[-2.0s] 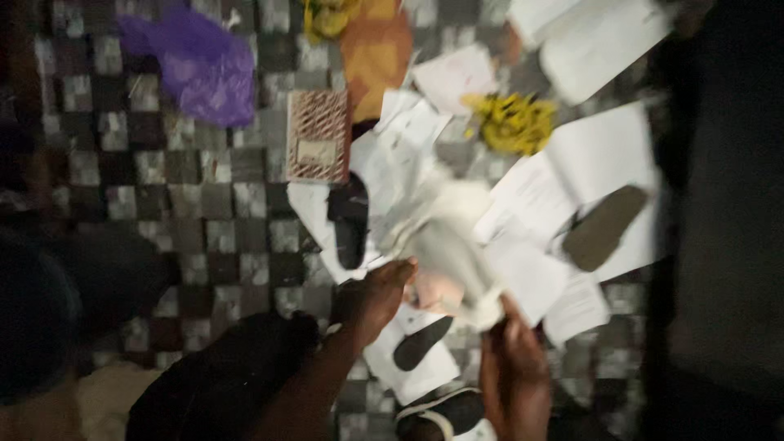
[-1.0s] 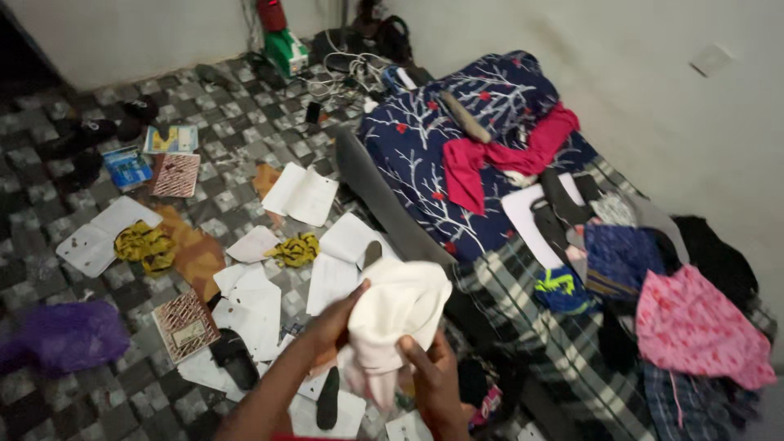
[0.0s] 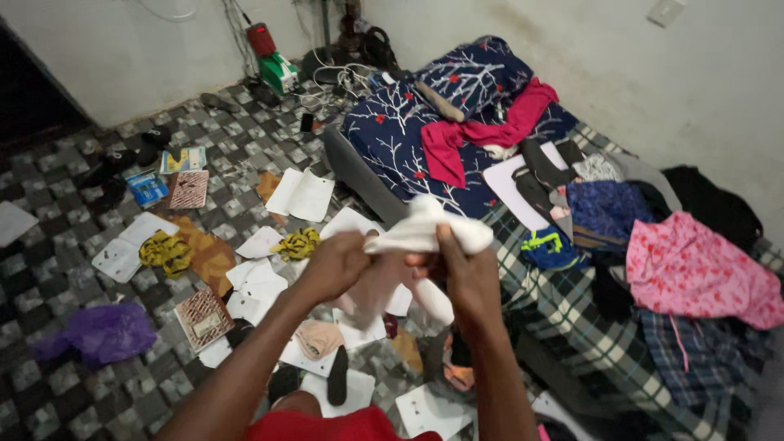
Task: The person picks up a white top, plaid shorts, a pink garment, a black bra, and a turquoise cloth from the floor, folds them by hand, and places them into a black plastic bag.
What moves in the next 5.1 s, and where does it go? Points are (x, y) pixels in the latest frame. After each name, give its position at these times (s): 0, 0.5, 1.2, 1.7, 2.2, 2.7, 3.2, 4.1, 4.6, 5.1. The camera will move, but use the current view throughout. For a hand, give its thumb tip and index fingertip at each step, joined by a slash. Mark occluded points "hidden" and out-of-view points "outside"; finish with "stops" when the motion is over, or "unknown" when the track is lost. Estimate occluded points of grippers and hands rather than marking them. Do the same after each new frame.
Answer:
white top: (414, 251) (379, 211) (350, 259) (338, 269) (347, 281) (366, 302) (343, 273) (346, 274) (335, 285) (337, 280)
left hand: (369, 257)/(356, 217) (314, 162)/(360, 169) (268, 157)/(286, 165) (239, 179)/(247, 178) (231, 249)/(228, 233) (344, 252)/(349, 243) (338, 244)/(359, 248) (340, 233)/(349, 221) (316, 219)/(321, 221) (305, 219)/(303, 219)
right hand: (448, 231)/(429, 235) (525, 228)/(542, 215) (457, 306)/(482, 296) (474, 297)/(482, 283) (482, 319)/(490, 306) (404, 294)/(412, 279) (407, 306)/(437, 273) (387, 341)/(399, 327) (427, 342)/(429, 329) (429, 344)/(426, 328)

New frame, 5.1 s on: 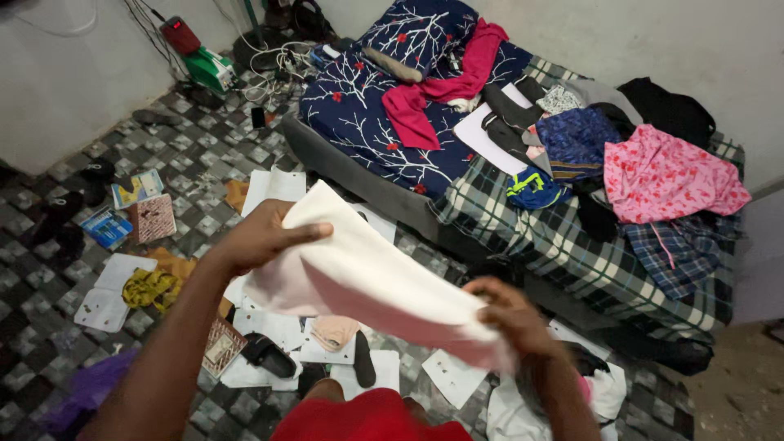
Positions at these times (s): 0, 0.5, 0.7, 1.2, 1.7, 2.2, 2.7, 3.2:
white top: (374, 282) (398, 305) (395, 284) (402, 283) (404, 287) (407, 269) (409, 263) (457, 297)
left hand: (330, 232)/(323, 231) (340, 253)/(348, 251) (322, 267)/(320, 228) (325, 293)/(328, 252) (343, 262)/(350, 267) (388, 281)/(382, 267) (368, 269)/(386, 257) (423, 312)/(428, 312)
right hand: (477, 317)/(468, 302) (515, 318)/(467, 302) (465, 316)/(463, 299) (455, 319)/(463, 277) (470, 275)/(477, 283) (371, 335)/(384, 296) (442, 278)/(464, 271) (472, 296)/(460, 289)

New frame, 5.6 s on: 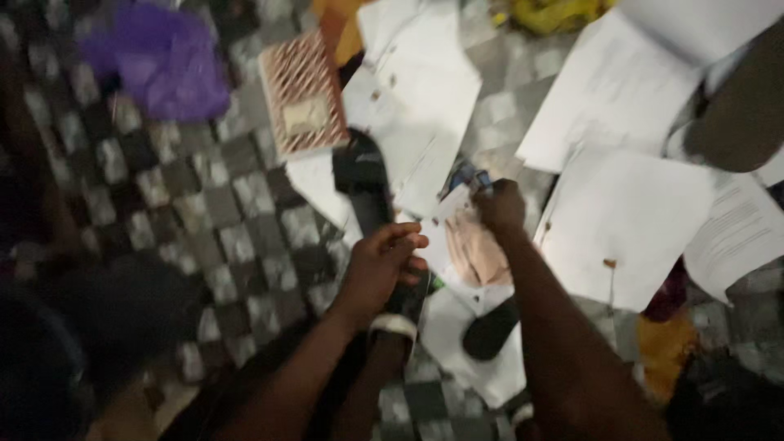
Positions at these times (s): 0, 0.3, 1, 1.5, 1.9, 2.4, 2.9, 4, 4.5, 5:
blue plaid shorts: (468, 181) (453, 249) hidden hidden hidden hidden hidden hidden hidden hidden
left hand: (405, 242)/(413, 235) (400, 280)/(411, 283) unknown
right hand: (475, 192)/(494, 186) (525, 256)/(508, 276) unknown

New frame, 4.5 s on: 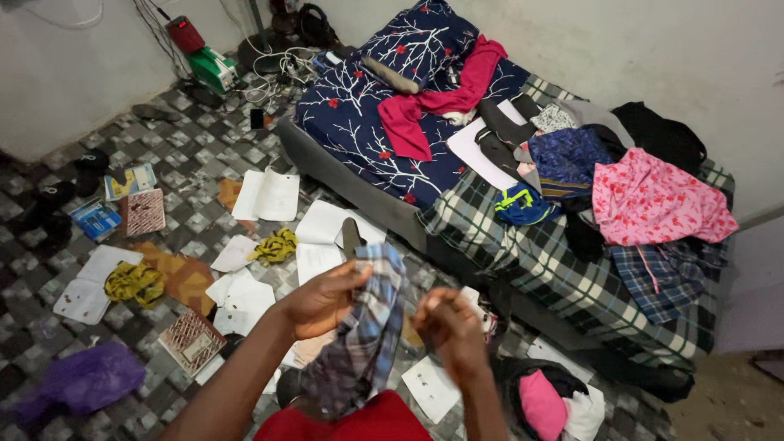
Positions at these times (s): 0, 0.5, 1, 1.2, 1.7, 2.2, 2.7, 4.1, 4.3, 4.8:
blue plaid shorts: (361, 331) (371, 303) (359, 287) (368, 297) (398, 266) (371, 318) (374, 297) (437, 308) (387, 309) (444, 312)
left hand: (368, 276)/(385, 266) (334, 255)/(361, 247) (300, 272)/(283, 242) (303, 303)/(305, 264) (324, 242)/(327, 243) (310, 284)/(319, 286) (324, 286)/(315, 228) (376, 307)/(373, 293) (389, 314)/(390, 293) (428, 308)/(414, 307)
right hand: (433, 303)/(430, 297) (415, 302)/(406, 292) (472, 276)/(469, 256) (460, 291)/(462, 271) (490, 257)/(469, 252) (460, 318)/(455, 304) (439, 327)/(445, 305) (420, 306)/(414, 314) (397, 312)/(388, 325) (436, 323)/(444, 320)

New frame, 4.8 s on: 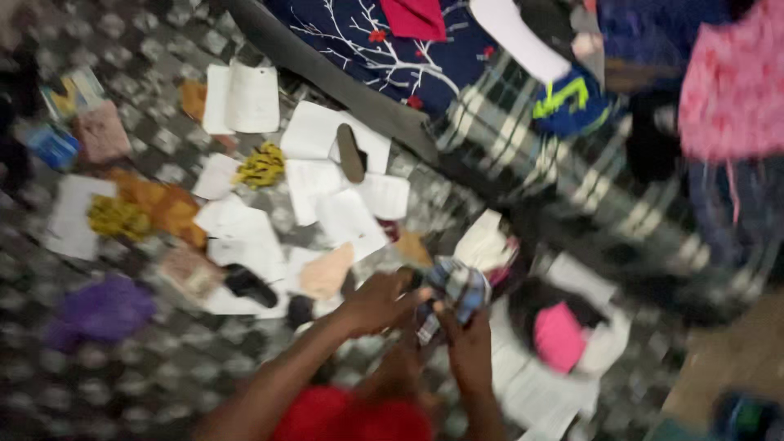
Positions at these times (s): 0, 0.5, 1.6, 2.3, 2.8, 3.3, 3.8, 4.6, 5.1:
blue plaid shorts: (453, 292) (497, 222) hidden hidden hidden hidden hidden (482, 262) (482, 262)
pale pink underwear: (326, 272) (326, 272) (332, 250) (335, 252) (318, 246) (311, 247) (302, 260) (267, 237) (299, 253)
maroon bra: (390, 229) (390, 229) (390, 229) (390, 229) (390, 229) (343, 222) (310, 220) (265, 337) (265, 337)
white paper sheet: (350, 220) (350, 220) (350, 220) (313, 190) (306, 134) stops
left hand: (429, 295)/(411, 282) (460, 259)/(450, 234) (315, 249)/(306, 239) (313, 249)/(314, 258) (300, 246)/(300, 252) (297, 250)/(290, 245) (255, 250)/(268, 255) (215, 229)/(231, 220) (219, 248)/(232, 226)
right hand: (442, 308)/(452, 297) (490, 240)/(504, 229) (346, 216)/(350, 201) (299, 193)/(298, 192) (314, 180)/(320, 175) (334, 218)/(336, 220) (321, 216)/(317, 215) (271, 240)/(288, 225) (324, 276)/(327, 266)

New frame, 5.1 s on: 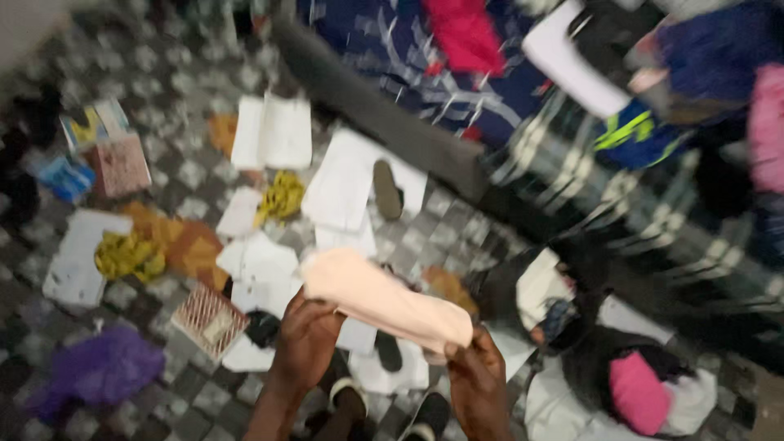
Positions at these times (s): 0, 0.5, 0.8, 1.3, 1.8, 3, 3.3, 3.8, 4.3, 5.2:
pale pink underwear: (386, 303) (584, 440) outside outside (513, 424) outside outside outside (555, 431) (552, 277)
left hand: (328, 298)/(339, 269) (494, 411)/(493, 392) outside/(513, 413) outside (444, 378)/(413, 241) outside outside outside (577, 433)/(567, 377) (432, 285)/(420, 283)
right hand: (451, 336)/(448, 321) outside/(639, 367) outside/(669, 399) outside/(550, 379) outside/(631, 398) outside outside outside (568, 431)/(579, 383) (569, 290)/(567, 282)

